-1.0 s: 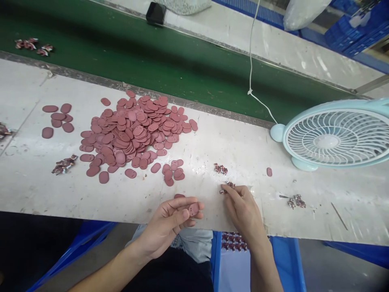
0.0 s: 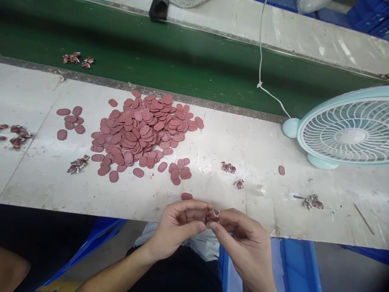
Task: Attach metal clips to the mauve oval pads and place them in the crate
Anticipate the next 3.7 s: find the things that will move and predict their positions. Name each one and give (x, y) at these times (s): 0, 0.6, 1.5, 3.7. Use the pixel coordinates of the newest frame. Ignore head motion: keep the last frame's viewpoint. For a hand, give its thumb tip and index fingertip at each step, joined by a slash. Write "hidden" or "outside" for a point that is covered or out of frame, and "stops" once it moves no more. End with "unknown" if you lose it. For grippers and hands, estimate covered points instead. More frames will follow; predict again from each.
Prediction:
mauve oval pad: (208, 216) (209, 218) (213, 217) (266, 248)
metal clip: (215, 215) (215, 219) (219, 220) (272, 252)
left hand: (208, 227)/(209, 207) (208, 227)/(205, 226) (213, 226)/(213, 225) unknown
right hand: (212, 225)/(212, 218) (214, 229)/(217, 226) (218, 228)/(223, 226) (265, 248)/(268, 247)

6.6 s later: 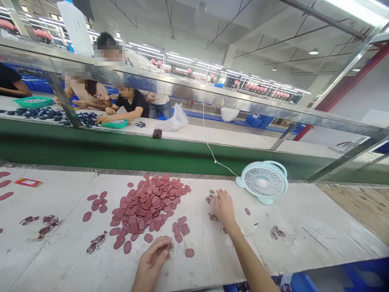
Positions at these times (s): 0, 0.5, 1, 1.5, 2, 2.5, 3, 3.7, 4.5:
mauve oval pad: hidden (174, 251) (206, 258) (215, 256) (212, 257) (212, 260) (212, 259) (205, 256) (210, 264)
metal clip: (226, 230) (226, 230) (226, 230) (226, 230) (226, 230) (226, 230) (226, 230) (228, 239) (217, 262)
clear plastic glue bottle: (250, 228) (250, 228) (251, 231) (244, 255) (242, 256) (242, 256) (247, 254) (251, 232) (251, 232)
left hand: (167, 250)/(171, 242) (172, 250)/(173, 243) (203, 256)/(203, 251) (212, 255)/(214, 250) (211, 255)/(213, 250) (210, 259)/(212, 252) (210, 257)/(212, 251) (202, 256)/(204, 250) (207, 266)/(208, 258)
right hand: (212, 200)/(213, 193) (234, 243)/(230, 234) (252, 224)/(245, 223) (235, 251)/(235, 243) (231, 249)/(232, 244) (232, 251)/(232, 244) (242, 248)/(237, 243) (230, 243)/(233, 243) (217, 274)/(210, 260)

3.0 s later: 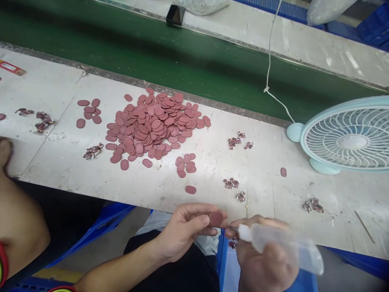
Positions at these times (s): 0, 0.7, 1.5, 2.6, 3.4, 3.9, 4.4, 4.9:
mauve oval pad: (215, 218) (206, 206) (210, 217) (218, 223) (217, 223) (218, 223) (259, 235) (285, 261)
mauve oval pad: (190, 190) (190, 190) (190, 190) (190, 190) (190, 190) (190, 190) (192, 189) (187, 201)
metal clip: (240, 196) (243, 194) (214, 218) (221, 222) (220, 223) (220, 221) (265, 241) (286, 265)
clear plastic glue bottle: (282, 246) (282, 198) stops
left hand: (212, 215)/(218, 208) (202, 205)/(207, 200) (206, 218)/(210, 210) (214, 225)/(212, 226) (213, 225)/(212, 227) (212, 224)/(214, 226) (194, 203)/(201, 196) (191, 199)/(199, 192)
right hand: (279, 239)/(268, 222) (245, 199)/(249, 199) (216, 225)/(211, 211) (226, 228)/(222, 222) (223, 227)/(219, 221) (224, 224)/(222, 222) (270, 241)/(268, 235) (289, 259)/(288, 259)

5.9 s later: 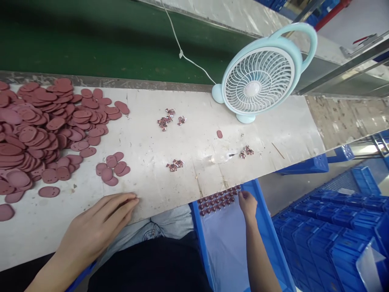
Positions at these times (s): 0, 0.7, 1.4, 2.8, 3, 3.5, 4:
mauve oval pad: (133, 204) (132, 205) (140, 215) (136, 217) (136, 216) (131, 209) (131, 208)
clear plastic glue bottle: (217, 158) (220, 160) (193, 209) (196, 216) (193, 216) (209, 162) (207, 160)
left hand: (130, 213)/(138, 203) (129, 201)/(139, 190) (143, 217)/(155, 198) (139, 219)/(151, 200) (139, 219)/(151, 200) (135, 211)/(142, 196) (134, 208)/(141, 195)
right hand: (240, 190)/(242, 189) (231, 153)/(217, 147) (177, 213)/(177, 196) (175, 219)/(173, 202) (175, 218)/(173, 200) (217, 160)/(205, 155) (180, 166)/(179, 163)

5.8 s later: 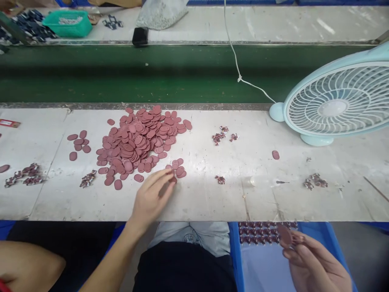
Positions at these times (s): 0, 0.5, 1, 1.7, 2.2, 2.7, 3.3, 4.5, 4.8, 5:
mauve oval pad: (284, 235) (317, 250) hidden hidden hidden hidden hidden hidden hidden hidden
mauve oval pad: (172, 178) (175, 180) (168, 193) (191, 208) (205, 218) (204, 219) (203, 218) (191, 209) stops
metal clip: (293, 241) (321, 255) hidden hidden hidden hidden hidden hidden hidden hidden
metal clip: (220, 180) (220, 180) (220, 180) (220, 180) (220, 180) (220, 180) (220, 180) (220, 180) (221, 182) (223, 196)
clear plastic glue bottle: (260, 181) (260, 181) (260, 181) (260, 181) (268, 200) (258, 241) (258, 243) (267, 182) stops
left hand: (176, 187)/(180, 177) (173, 183)/(176, 175) (165, 189)/(166, 186) (187, 208)/(189, 198) (204, 219)/(209, 207) (203, 221)/(211, 209) (204, 220)/(211, 209) (191, 208)/(197, 200) (190, 208)/(196, 200) (193, 211)/(198, 201)
right hand: (293, 242)/(296, 236) (318, 245)/(317, 244) unknown

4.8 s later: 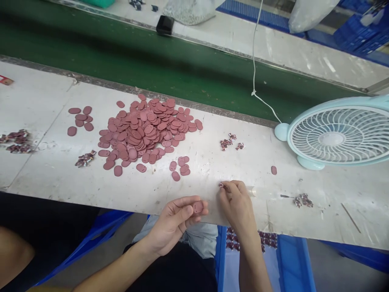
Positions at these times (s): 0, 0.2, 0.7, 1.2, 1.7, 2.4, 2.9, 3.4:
mauve oval pad: (198, 208) (199, 209) (206, 214) (208, 215) (249, 236) (274, 265) (272, 255) hidden
mauve oval pad: (176, 176) (176, 176) (176, 176) (176, 176) (173, 181) (172, 184) (170, 191) (166, 192)
metal clip: (222, 186) (223, 199) (211, 213) (212, 213) (256, 238) (275, 270) (273, 257) hidden
left hand: (194, 206)/(201, 199) (198, 210)/(202, 201) (204, 218)/(203, 217) (205, 218)/(205, 220) (182, 191)/(186, 182) (182, 194)/(182, 184) (182, 195)/(182, 188) (174, 193)/(174, 188)
right hand: (223, 188)/(220, 183) (223, 201)/(223, 200) (209, 221)/(210, 213) (212, 219)/(213, 214) (259, 239)/(259, 233) (271, 258)/(272, 258) (268, 248)/(272, 248) unknown

